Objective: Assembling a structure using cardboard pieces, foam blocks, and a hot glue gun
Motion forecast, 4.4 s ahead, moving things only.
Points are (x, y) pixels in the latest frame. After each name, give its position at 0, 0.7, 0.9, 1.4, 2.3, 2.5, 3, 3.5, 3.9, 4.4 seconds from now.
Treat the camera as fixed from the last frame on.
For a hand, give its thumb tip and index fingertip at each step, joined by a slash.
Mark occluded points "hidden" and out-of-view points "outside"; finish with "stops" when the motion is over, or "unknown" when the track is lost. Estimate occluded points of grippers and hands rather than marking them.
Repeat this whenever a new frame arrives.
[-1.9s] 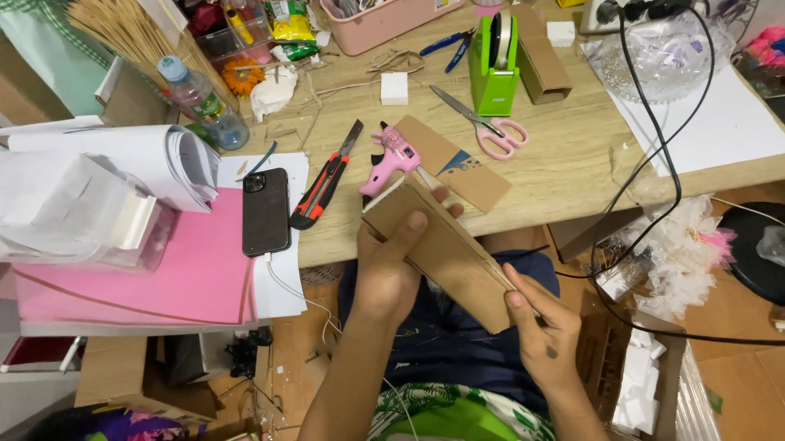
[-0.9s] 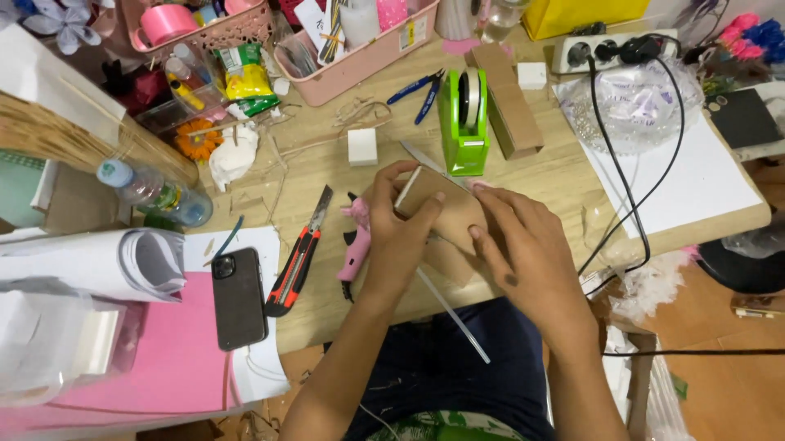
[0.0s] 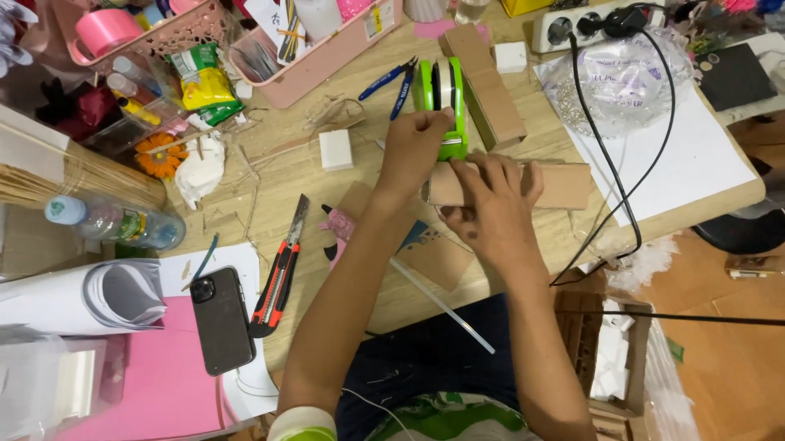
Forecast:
long brown cardboard box: (509, 185) (512, 185) (518, 183) (517, 183) (516, 184) (524, 179) (522, 183) (526, 184) (525, 186) (533, 197)
left hand: (447, 119)/(451, 127) (437, 204)/(437, 207) (438, 206)/(436, 209) (437, 208)/(436, 213) (431, 210)/(433, 214) (440, 217)/(424, 191) (451, 202)/(439, 182) (417, 197)/(420, 173) (446, 198)/(440, 185) (446, 211)/(441, 183)
right hand: (455, 215)/(453, 163) (460, 218)/(447, 164) (462, 217)/(452, 162) (462, 218)/(451, 162) (459, 211)/(454, 159) (464, 211)/(463, 152) (463, 212)/(463, 154) (465, 219)/(463, 160) (468, 224)/(463, 169) (464, 220)/(466, 178)

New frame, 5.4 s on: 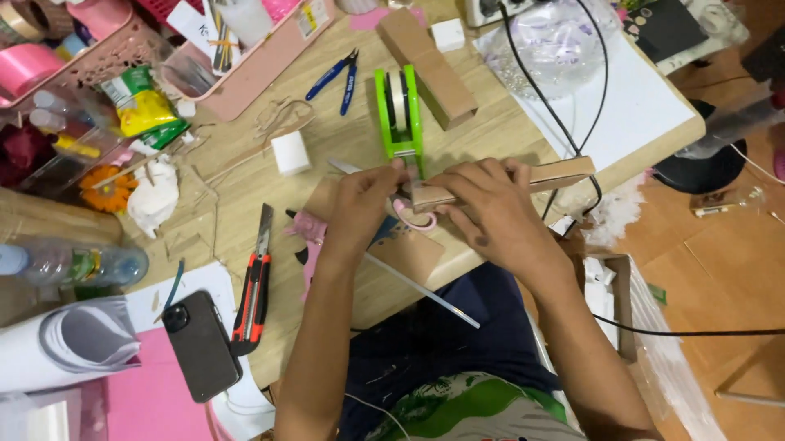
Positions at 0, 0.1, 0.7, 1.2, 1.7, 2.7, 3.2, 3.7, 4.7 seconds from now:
long brown cardboard box: (503, 183) (501, 184) (494, 182) (495, 182) (492, 185) (492, 189) (484, 203) (485, 192) (491, 194)
strip of clear tape: (412, 176) (412, 180) (411, 193) (410, 193) (409, 195) hidden hidden hidden hidden
left hand: (399, 164)/(410, 175) (403, 165)/(411, 175) (406, 184)/(411, 183) (405, 177)/(403, 178) (400, 176)/(402, 174) (419, 212)/(409, 192) (405, 190)/(402, 181) (404, 199)/(402, 185) (403, 187)/(400, 187)
right hand: (441, 211)/(432, 184) (439, 212)/(430, 185) (432, 213)/(424, 200) (431, 210)/(426, 208) (427, 212)/(427, 217) (430, 212)/(432, 222) (417, 229)/(414, 185) (429, 216)/(428, 184) (437, 217)/(437, 204)

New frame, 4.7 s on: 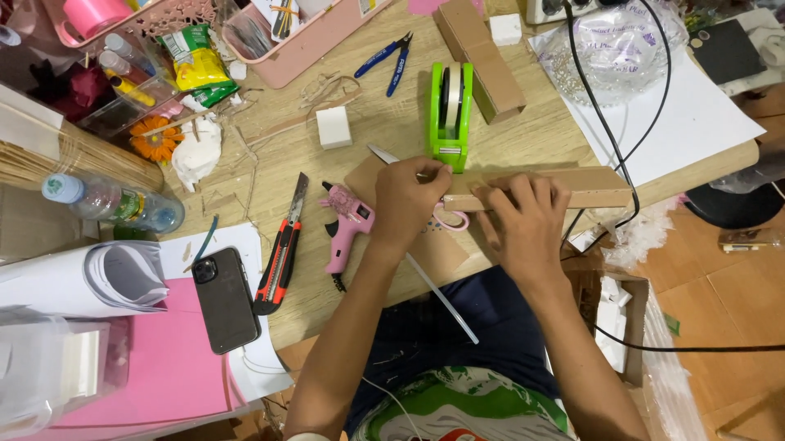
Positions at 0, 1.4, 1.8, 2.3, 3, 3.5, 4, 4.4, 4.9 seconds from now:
long brown cardboard box: (537, 190) (463, 235) (408, 246) (359, 199) (404, 195) (401, 198) (394, 199) (395, 193) (397, 190)
green tape dispenser: (449, 116) (449, 116) (449, 116) (449, 116) (448, 104) (446, 103) (459, 103) stops
strip of clear tape: hidden hidden hidden hidden hidden (469, 157) (474, 189) stops
left hand: (448, 171)/(443, 171) (382, 270)/(379, 251) (322, 280)/(327, 252) (406, 225)/(404, 167) (450, 213)/(452, 161) (449, 214)/(450, 160) (447, 221)/(438, 167) (447, 212)/(443, 162) (450, 209)/(446, 157)
right hand: (476, 206)/(480, 193) (410, 278)/(413, 284) (465, 247)/(463, 209) (492, 144)/(470, 146) (463, 120)/(462, 135) (478, 157)/(473, 170) (484, 198)/(480, 219) stops

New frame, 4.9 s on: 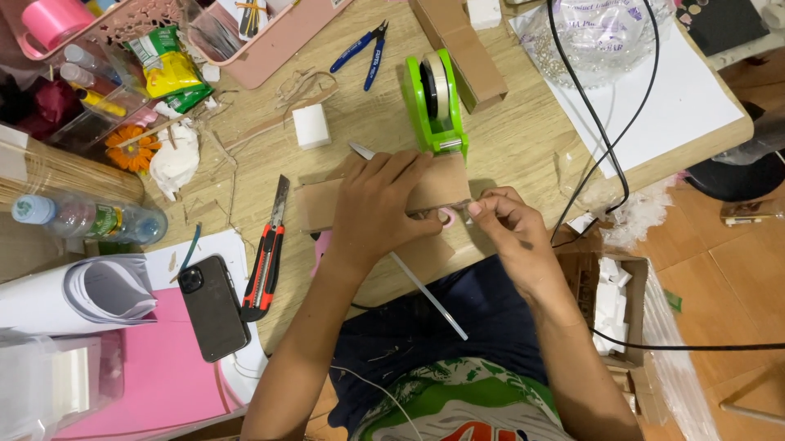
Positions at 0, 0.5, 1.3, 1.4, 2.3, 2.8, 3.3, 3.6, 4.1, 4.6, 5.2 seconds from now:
long brown cardboard box: (384, 194) (383, 193) (390, 200) (389, 203) (389, 215) (389, 213) (373, 216) (370, 206) (376, 201) (376, 191) (375, 194)
left hand: (439, 209)/(431, 156) (437, 208)/(430, 157) (441, 217)/(431, 165) (444, 218)/(433, 164) (442, 236)/(429, 182) (436, 234)/(429, 176) (420, 212)/(434, 192) (420, 200)/(435, 197) (409, 190)/(422, 181) (417, 188)/(424, 187) (421, 188)/(425, 189)
right hand: (471, 201)/(468, 221) (465, 215)/(463, 223) (463, 215)/(474, 212) (463, 217)/(474, 214) (475, 218)/(483, 179) (490, 179)/(496, 157) (488, 175)/(460, 182) (484, 184)/(463, 195) (460, 197)/(453, 194) (463, 205)/(462, 198) (489, 170)/(460, 171)

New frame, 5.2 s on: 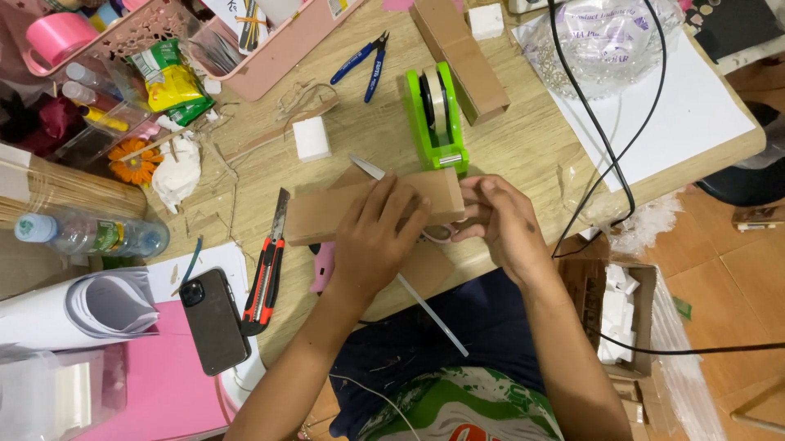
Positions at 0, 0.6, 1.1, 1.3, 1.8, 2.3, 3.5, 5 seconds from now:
long brown cardboard box: (375, 207) (378, 211) (376, 217) (374, 218) (369, 205) (370, 211) (332, 305) (343, 285)
left hand: (420, 201)/(425, 202) (439, 227)/(417, 210) (443, 223)/(427, 182) (431, 212)/(423, 192) (415, 200)/(423, 194) (416, 205)/(422, 203) (384, 315)/(387, 309) (355, 312)/(331, 278)
right hand: (488, 183)/(460, 184) (453, 184)/(444, 191) (465, 202)/(451, 208) (476, 192)/(454, 217) (456, 201)/(450, 211) (449, 172)/(454, 174) (426, 273)/(419, 264) (446, 269)/(442, 258)

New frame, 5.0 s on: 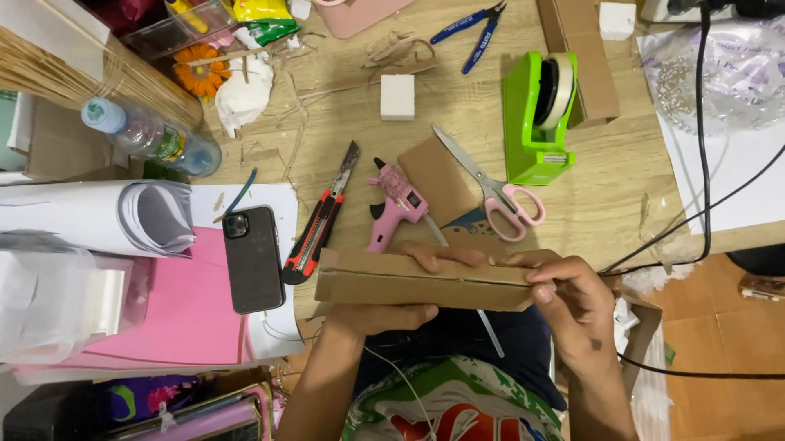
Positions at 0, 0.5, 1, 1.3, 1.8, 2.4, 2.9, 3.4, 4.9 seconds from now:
long brown cardboard box: (424, 281) (520, 245) (512, 237) (511, 211) (531, 206) (538, 206) (558, 208) (552, 214) (549, 231)
left hand: (437, 315)/(431, 276) (444, 291)/(404, 203) (497, 270)/(520, 212) (519, 240)/(533, 184) (516, 232)/(529, 180) (520, 232)/(535, 178) (535, 238)/(544, 178) (532, 245)/(546, 188) (532, 232)/(525, 240)
right hand: (533, 292)/(532, 280) (596, 255)/(590, 242) (611, 158)/(595, 164) (562, 145)/(557, 156) (566, 234)/(551, 245) (543, 262)/(534, 273) (535, 252)/(534, 248) (542, 238)/(546, 234) (560, 245)/(572, 234)

